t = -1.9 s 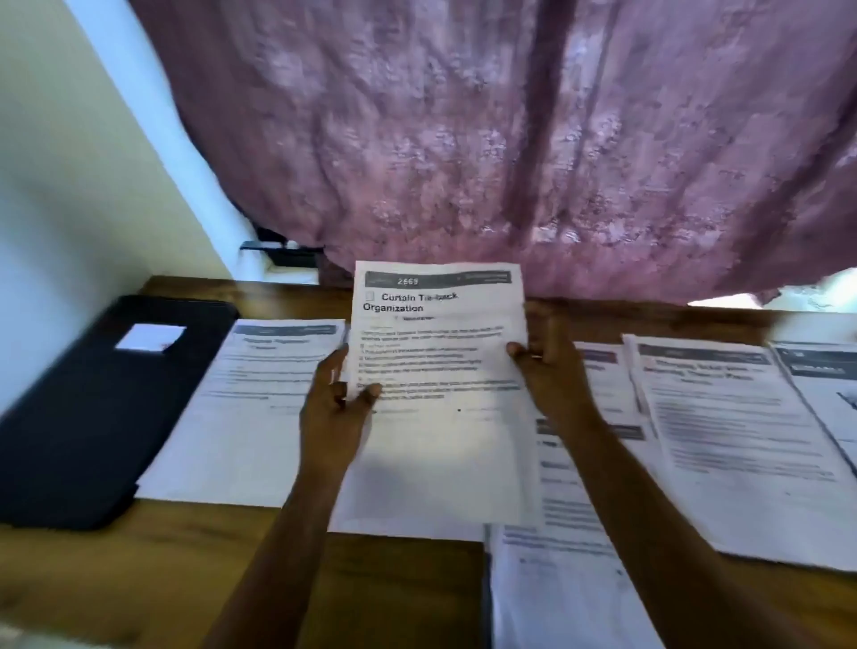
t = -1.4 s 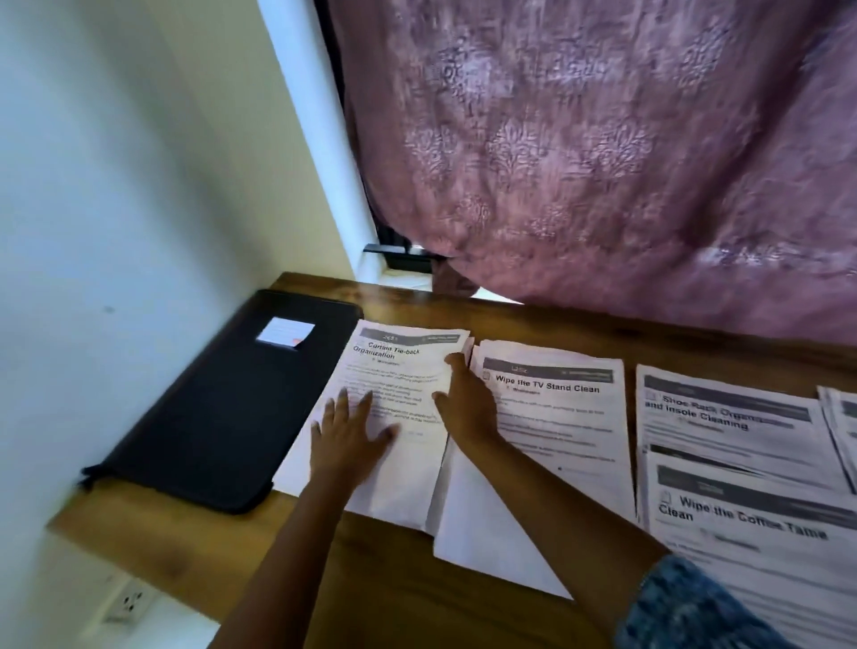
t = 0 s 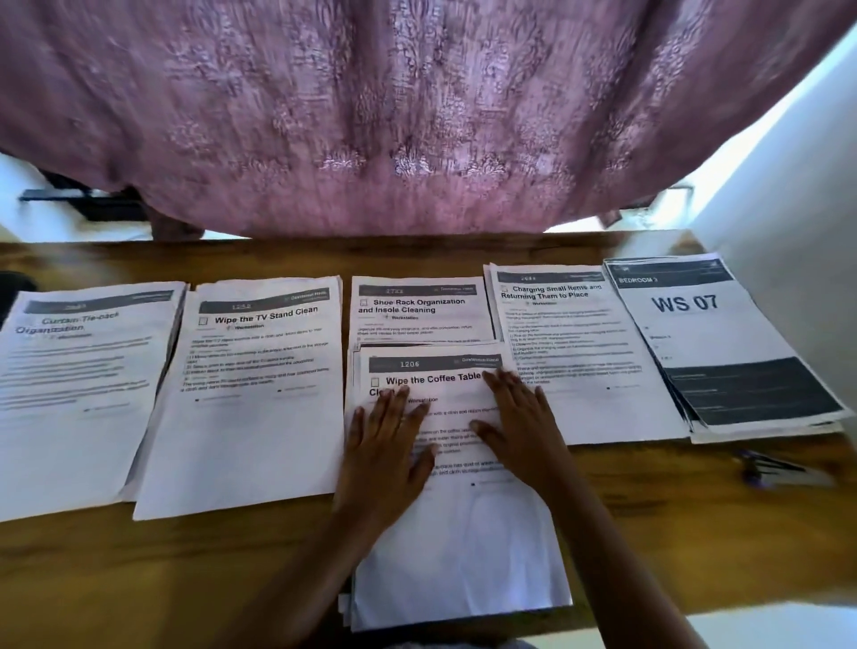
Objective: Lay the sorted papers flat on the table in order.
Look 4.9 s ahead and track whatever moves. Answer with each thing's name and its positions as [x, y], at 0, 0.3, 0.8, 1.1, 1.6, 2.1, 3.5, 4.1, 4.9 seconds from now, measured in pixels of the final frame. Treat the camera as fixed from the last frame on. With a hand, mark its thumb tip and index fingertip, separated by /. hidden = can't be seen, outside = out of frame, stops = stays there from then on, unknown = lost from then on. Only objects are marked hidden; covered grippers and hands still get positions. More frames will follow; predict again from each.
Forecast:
Wipe the Coffee Table sheet: [453, 482] [457, 479] [527, 380] [587, 295] [573, 214] [465, 286] [429, 374] stops
Bed Linen Organization sheet: hidden hidden [433, 515] [459, 475] [462, 467] [364, 486] [285, 500] [279, 507] [289, 493]
left hand: [429, 448]/[421, 407] [434, 446]/[423, 407] [406, 371]/[384, 313] [413, 389]/[398, 337] [411, 379]/[411, 345] [284, 366]/[285, 348] [218, 423]/[219, 387] [214, 428]/[214, 401] [220, 429]/[213, 399]
right hand: [472, 415]/[488, 364] [478, 416]/[510, 372] [572, 342]/[601, 296] [635, 270]/[666, 245] [624, 198]/[652, 177] [505, 263]/[510, 251] [294, 409]/[299, 346] [292, 402]/[302, 345] [311, 399]/[334, 340]

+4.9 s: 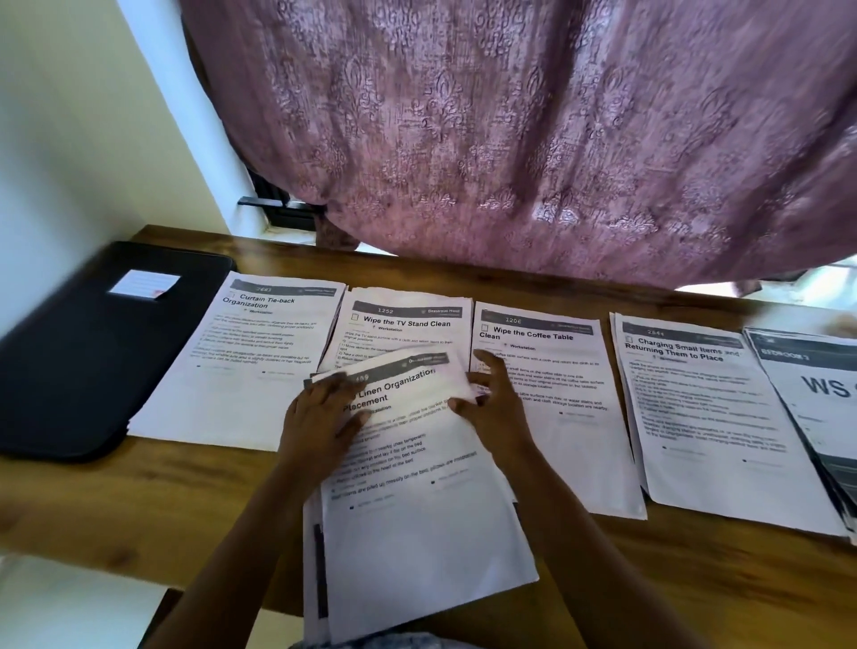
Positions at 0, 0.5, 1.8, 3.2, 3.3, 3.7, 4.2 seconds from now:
Bed Linen Organization sheet: [415, 482] [565, 398] stops
WS 13 Balcony 1 sheet: hidden [413, 474] [394, 474] [830, 449] [831, 448] outside outside
left hand: [368, 410]/[360, 384] [493, 377]/[498, 360] [381, 422]/[374, 397] [804, 441]/[770, 373] [817, 450]/[787, 384] [845, 448]/[811, 394] [786, 407]/[737, 364]
right hand: [447, 402]/[473, 354] [619, 342]/[636, 315] [408, 409]/[417, 358] outside outside [848, 424]/outside [771, 399]/[781, 366]

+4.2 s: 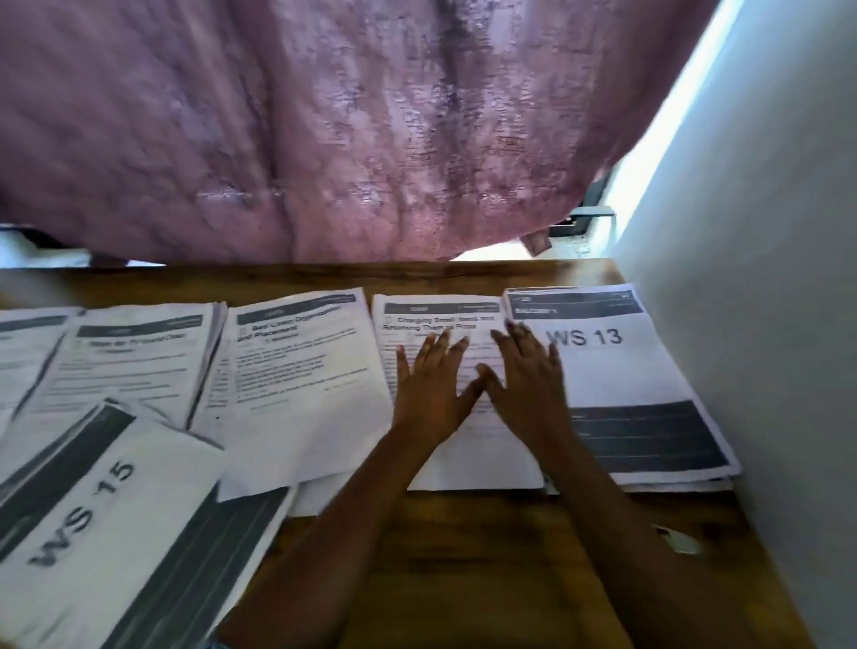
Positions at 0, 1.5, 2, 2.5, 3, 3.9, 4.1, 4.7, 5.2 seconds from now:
Bed Linen Organization sheet: [301, 388] [301, 388] [299, 393] [287, 411] hidden hidden hidden hidden hidden
WS 15 Balcony 3 sheet: [127, 542] outside [4, 494] [30, 489] [206, 454] [449, 384] [551, 383] [602, 392] [601, 376]
left hand: [488, 370]/[463, 332] outside outside/[4, 455] [4, 473]/[12, 456] [175, 424]/[177, 405] [390, 377]/[371, 325] [501, 361]/[475, 306] [575, 381]/[552, 340] [292, 399]/[284, 377]
right hand: [479, 363]/[494, 328] [104, 441]/[147, 378] [235, 397]/[244, 375] [189, 433]/[229, 397] [290, 418]/[314, 414] [515, 355]/[521, 373] [610, 348]/[625, 352] [588, 374]/[610, 348] [374, 374]/[375, 349]

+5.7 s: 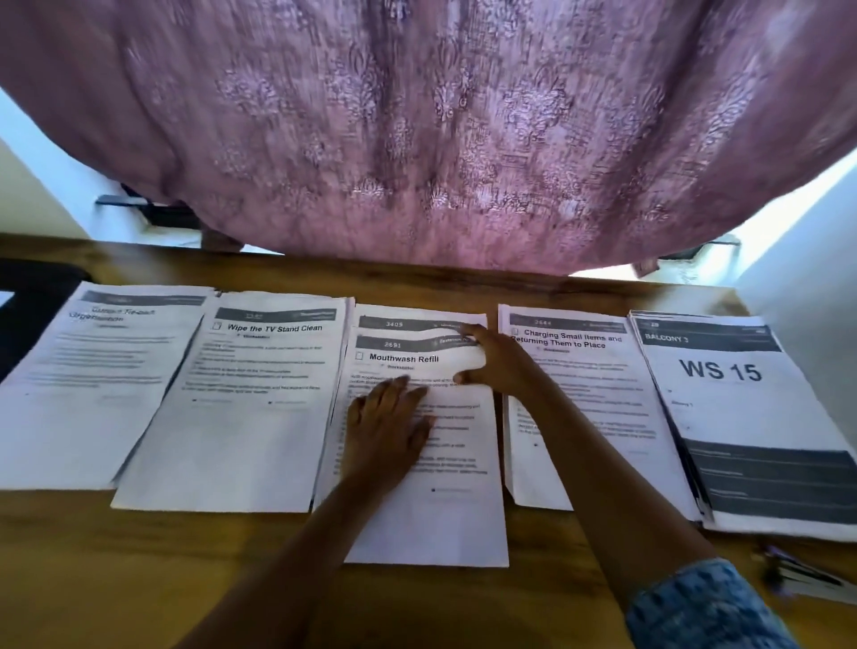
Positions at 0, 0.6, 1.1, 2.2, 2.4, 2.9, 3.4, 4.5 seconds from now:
Mouthwash Refill sheet: [418, 444] [406, 413] [160, 400] [95, 379] [95, 379] [95, 379] [95, 379] [108, 384]
stack of printed task sheets: [91, 385] [91, 385] [91, 385] [91, 385] [91, 385] [91, 385] [91, 385] [154, 392]
left hand: [429, 417]/[421, 390] [345, 391]/[329, 355] [67, 364]/[73, 383] [107, 372]/[93, 337] [211, 372]/[219, 335] [383, 386]/[387, 354] [397, 379]/[398, 346] [99, 387]/[117, 361]
right hand: [452, 380]/[464, 329] [480, 357]/[481, 339] [227, 361]/[237, 327] [122, 346]/[162, 316] [303, 353]/[332, 330] [399, 376]/[435, 349] [413, 366]/[447, 343] [138, 291]/[186, 277]

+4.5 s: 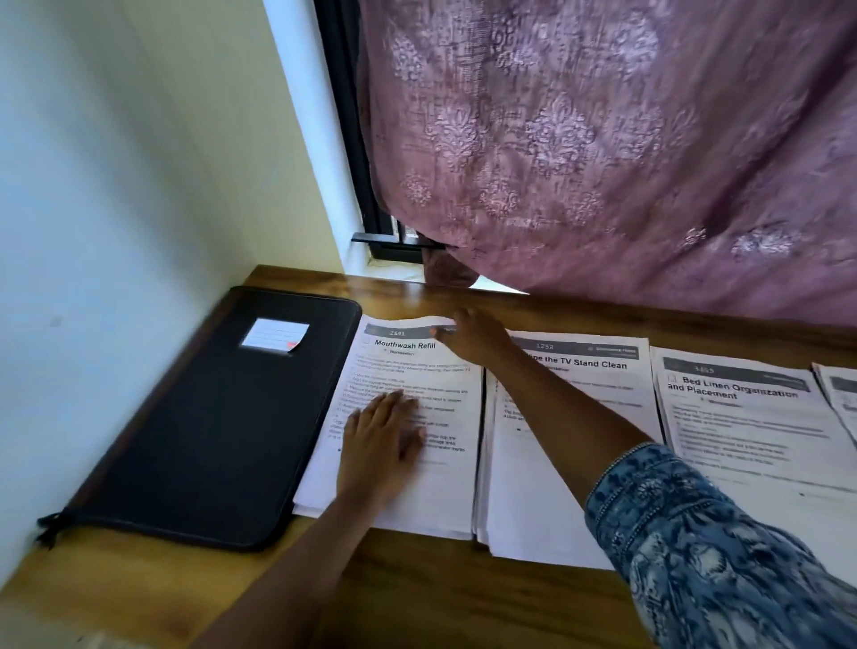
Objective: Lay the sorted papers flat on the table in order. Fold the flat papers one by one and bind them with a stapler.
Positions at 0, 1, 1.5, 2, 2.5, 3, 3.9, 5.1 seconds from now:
Mouthwash Refill sheet: [402, 422] [470, 384] outside outside outside [844, 547] [822, 645] [828, 647]
stack of printed task sheets: [402, 426] [476, 390] outside outside outside outside outside outside
left hand: [420, 429]/[411, 399] [407, 336]/[420, 335] [853, 372]/[837, 339] [826, 410]/[819, 406] [794, 441]/[781, 408] [734, 455]/[726, 438] [783, 528]/[778, 500] [815, 531]/[780, 481]
right hand: [429, 331]/[453, 317] [528, 376]/[529, 346] outside outside outside outside [855, 534]/[836, 493] [845, 506]/[835, 464]

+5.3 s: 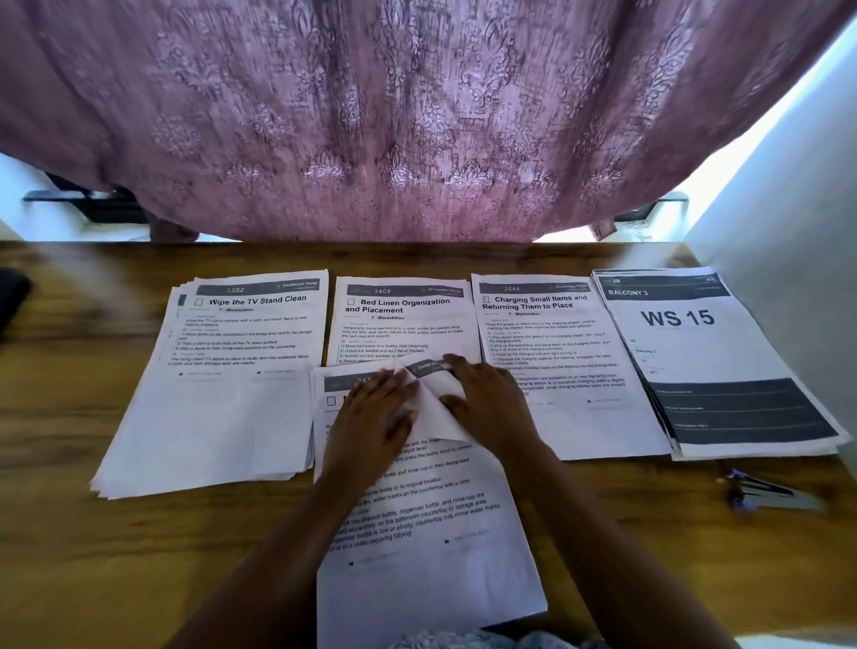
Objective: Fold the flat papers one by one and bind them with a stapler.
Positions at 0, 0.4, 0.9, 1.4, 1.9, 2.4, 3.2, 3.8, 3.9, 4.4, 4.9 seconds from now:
left hand: [412, 408]/[412, 375] [414, 403]/[404, 365] [407, 403]/[408, 371] [405, 405]/[407, 374] [415, 401]/[408, 364] [410, 403]/[408, 370] [409, 404]/[406, 373] [410, 402]/[406, 369] [405, 394]/[401, 361] [408, 398]/[395, 357] [398, 384]/[377, 345]
right hand: [442, 388]/[446, 349] [448, 375]/[444, 364] [455, 389]/[448, 382] [440, 386]/[467, 352] [420, 431]/[413, 419] [442, 390]/[460, 351] [434, 390]/[429, 393] [456, 385]/[463, 356] [446, 394]/[435, 381] [442, 393]/[450, 351] [414, 418]/[409, 405]

